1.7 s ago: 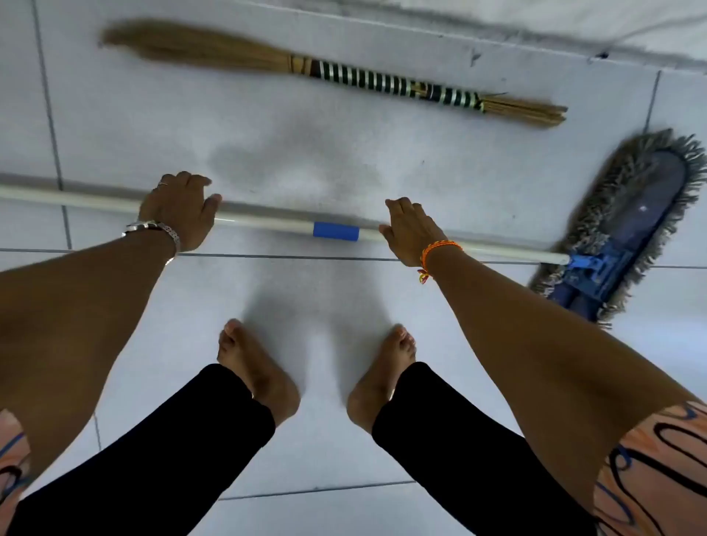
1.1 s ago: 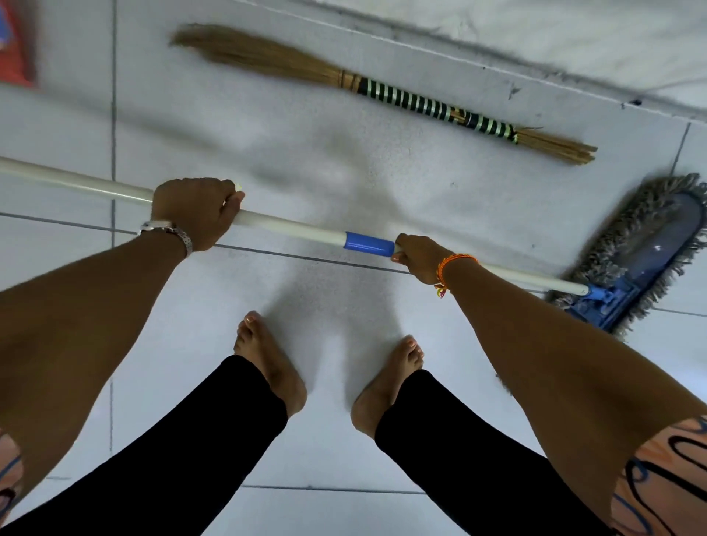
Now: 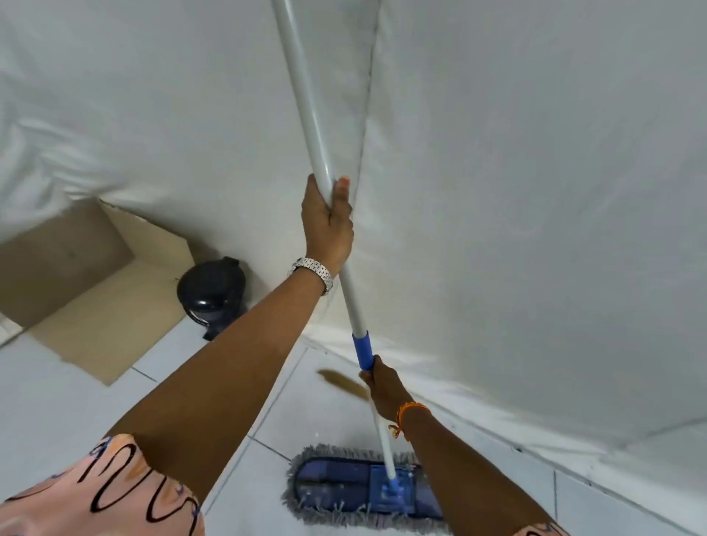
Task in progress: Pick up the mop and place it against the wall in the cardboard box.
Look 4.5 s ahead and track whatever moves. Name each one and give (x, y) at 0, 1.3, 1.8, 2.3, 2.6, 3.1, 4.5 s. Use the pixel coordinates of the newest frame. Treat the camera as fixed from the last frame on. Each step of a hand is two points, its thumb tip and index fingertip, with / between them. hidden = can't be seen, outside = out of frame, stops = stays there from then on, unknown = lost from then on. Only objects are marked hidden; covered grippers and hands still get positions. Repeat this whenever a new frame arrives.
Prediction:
flat mop with white pole and blue head: (362, 349) outside outside (32, 153) (68, 156) (105, 172) (120, 178)
left hand: (341, 174)/(337, 192) outside outside outside (39, 59)/(30, 62) (84, 90)/(80, 93) (89, 237)/(103, 222)
right hand: (361, 372)/(362, 374) (29, 218)/(38, 220) (1, 188)/(15, 189) (50, 176)/(60, 178) (84, 178)/(91, 178) (114, 191)/(120, 190) (83, 328)/(93, 334)

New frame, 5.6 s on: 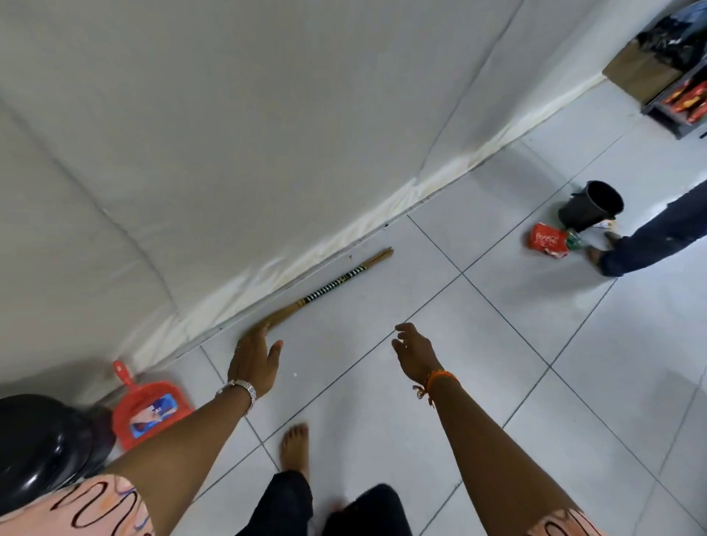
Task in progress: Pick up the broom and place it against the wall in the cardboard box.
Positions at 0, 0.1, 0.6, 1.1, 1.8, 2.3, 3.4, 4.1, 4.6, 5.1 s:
grass broom with striped handle: (317, 294) (317, 294) (317, 294) (321, 292) (327, 269) (283, 298) outside hidden hidden outside
left hand: (280, 338)/(268, 325) (295, 314)/(286, 304) (321, 283)/(311, 275) (317, 300)/(313, 293) (320, 303)/(317, 288) (284, 343)/(278, 328) outside unknown
right hand: (399, 340)/(398, 330) (410, 315)/(409, 307) (376, 271)/(372, 264) (347, 273)/(350, 269) (347, 233)/(364, 226) (289, 207)/(293, 192) unknown

